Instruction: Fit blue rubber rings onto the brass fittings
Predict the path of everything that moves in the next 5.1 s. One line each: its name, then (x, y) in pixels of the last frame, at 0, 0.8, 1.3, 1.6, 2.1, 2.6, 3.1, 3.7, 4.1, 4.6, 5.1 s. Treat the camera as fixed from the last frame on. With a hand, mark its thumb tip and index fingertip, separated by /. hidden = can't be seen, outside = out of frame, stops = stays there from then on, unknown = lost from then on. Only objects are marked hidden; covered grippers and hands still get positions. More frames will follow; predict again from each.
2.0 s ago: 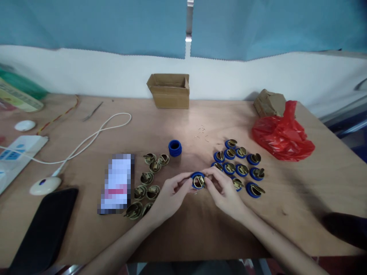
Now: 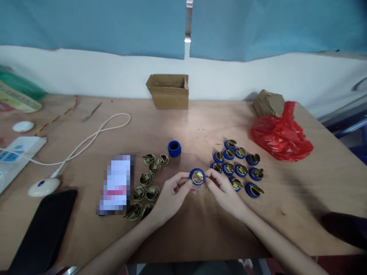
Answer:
brass fitting with blue ring: (197, 177) (193, 179) (181, 170) (184, 172) (184, 173) (184, 173) (190, 179) (192, 181) (192, 182) (193, 185) (194, 187)
left hand: (195, 180)/(198, 177) (189, 174)/(195, 169) (184, 172)/(180, 163) (187, 174)/(185, 165) (188, 175)/(186, 166) (188, 175)/(185, 166) (194, 188)/(190, 171) (197, 190)/(193, 173) (198, 192)/(194, 174) (201, 196)/(194, 175) (202, 197)/(196, 178)
right hand: (204, 177)/(203, 184) (203, 183)/(198, 182) (198, 193)/(200, 188) (197, 193)/(201, 190) (196, 194)/(200, 191) (198, 193)/(197, 195) (206, 181)/(204, 176) (212, 183)/(211, 184) (210, 180)/(205, 179) (208, 185)/(207, 183) (204, 188)/(205, 186)

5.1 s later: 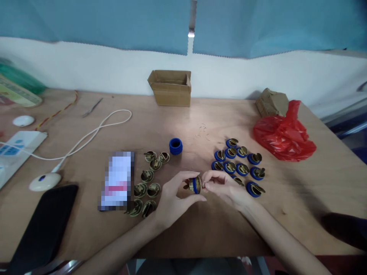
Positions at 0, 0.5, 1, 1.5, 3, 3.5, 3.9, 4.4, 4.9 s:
brass fitting with blue ring: (195, 185) (196, 188) (196, 189) (200, 192) (196, 192) (197, 192) stops
left hand: (203, 195)/(197, 176) (205, 198)/(200, 178) (205, 198)/(200, 179) (205, 203)/(203, 183) (195, 194)/(203, 187) (194, 194)/(204, 187) (194, 193)/(204, 186) (192, 193)/(204, 189) (194, 193)/(204, 190)
right hand: (205, 187)/(206, 184) (205, 187)/(205, 184) (202, 192)/(204, 192) (204, 195)/(207, 195) (203, 197)/(203, 199) (202, 196)/(205, 202) (202, 195)/(202, 201) (198, 198)/(203, 201) (197, 200)/(203, 202)

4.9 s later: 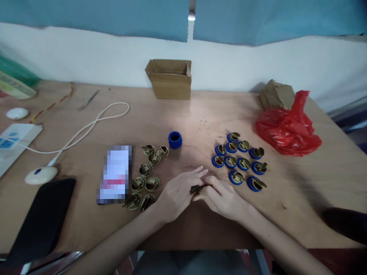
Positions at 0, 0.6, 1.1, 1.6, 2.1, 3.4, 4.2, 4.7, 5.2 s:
brass fitting with blue ring: (196, 189) (195, 186) (197, 187) (196, 180) (195, 177) (207, 173) hidden hidden (228, 175)
brass fitting: (163, 151) (163, 151) (163, 151) (163, 151) (163, 151) (163, 151) (163, 152) (166, 155) (183, 172)
left hand: (193, 187)/(204, 184) (193, 188)/(201, 179) (196, 188)/(204, 177) (200, 186)/(195, 168) (196, 180)/(197, 169) (193, 177)/(196, 176) (166, 156)/(161, 150) (167, 157)/(161, 155) (184, 176)/(182, 173)
right hand: (196, 194)/(202, 197) (197, 193)/(197, 186) (203, 185)/(203, 178) (208, 173)/(206, 175) (206, 174)/(206, 176) (208, 173)/(212, 179) (210, 170)/(213, 174) (216, 165)/(210, 164) (171, 146)/(168, 130)

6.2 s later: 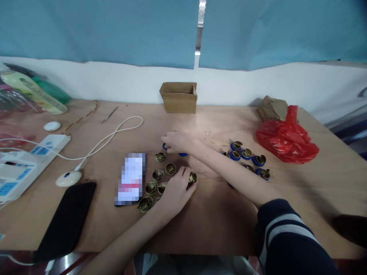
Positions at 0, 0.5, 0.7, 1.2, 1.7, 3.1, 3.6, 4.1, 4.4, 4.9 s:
brass fitting: (192, 178) (193, 180) (200, 184) (205, 178) (205, 178) (209, 181) (208, 178) (209, 180) (208, 185) (205, 180)
blue rubber ring: (166, 146) (203, 153) (212, 171) (205, 177) (204, 176) (208, 181) (208, 178) (209, 179) (208, 184) (205, 175)
left hand: (193, 180)/(194, 176) (197, 182)/(197, 178) (207, 190)/(205, 180) (202, 179)/(206, 171) (201, 176)/(205, 167) (206, 180)/(208, 179) (208, 184)/(206, 176) (208, 183)/(207, 173) (205, 179)/(209, 182) (203, 175)/(205, 175)
right hand: (165, 149)/(164, 142) (201, 160)/(204, 152) (213, 180)/(213, 163) (210, 185)/(207, 171) (211, 185)/(207, 171) (214, 178)/(209, 180) (213, 179)/(208, 175) (215, 176)/(206, 173) (214, 178)/(208, 176) (213, 179)/(208, 177)

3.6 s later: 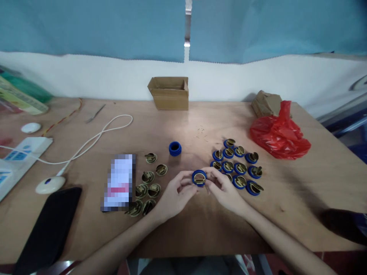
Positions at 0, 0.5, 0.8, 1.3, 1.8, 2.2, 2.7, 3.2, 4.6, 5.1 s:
brass fitting: (199, 179) (200, 180) (199, 185) (196, 180) (193, 177) (196, 180) (195, 180) (194, 178) (191, 180) (193, 184)
blue rubber ring: (199, 178) (200, 180) (199, 185) (196, 176) (193, 177) (195, 180) (195, 181) (194, 179) (190, 181) (192, 185)
left hand: (199, 184)/(198, 177) (199, 184)/(198, 174) (196, 180)/(201, 182) (193, 176)/(196, 176) (194, 179)/(191, 169) (197, 181)/(192, 173) (197, 183)/(194, 174) (197, 183)/(192, 173) (198, 188)/(190, 173) (196, 190)/(193, 179)
right hand: (204, 180)/(199, 176) (206, 177)/(197, 174) (205, 178)/(199, 177) (204, 179)/(199, 177) (211, 174)/(204, 170) (203, 143)/(203, 141) (190, 138)/(192, 134) unknown

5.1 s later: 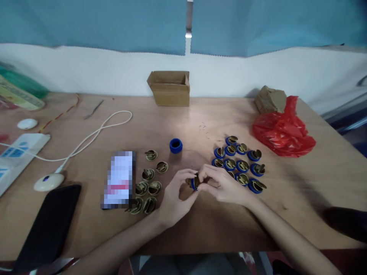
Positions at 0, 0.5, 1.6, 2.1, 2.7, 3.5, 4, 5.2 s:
blue rubber ring: (194, 183) (193, 184) (189, 178) (193, 178) (196, 182) (197, 185) (196, 185) (193, 183)
left hand: (198, 188)/(195, 177) (192, 189)/(196, 182) (188, 183)/(186, 174) (195, 187)/(189, 167) (196, 189)/(193, 172) (194, 192)/(199, 182) (192, 191)/(198, 185) (188, 188)/(191, 180)
right hand: (198, 185)/(204, 186) (198, 190)/(199, 194) (197, 194)/(199, 196) (206, 173)/(206, 182) (201, 180)/(205, 183) (203, 187)/(205, 190) (203, 187)/(201, 191) (200, 188)/(192, 184)

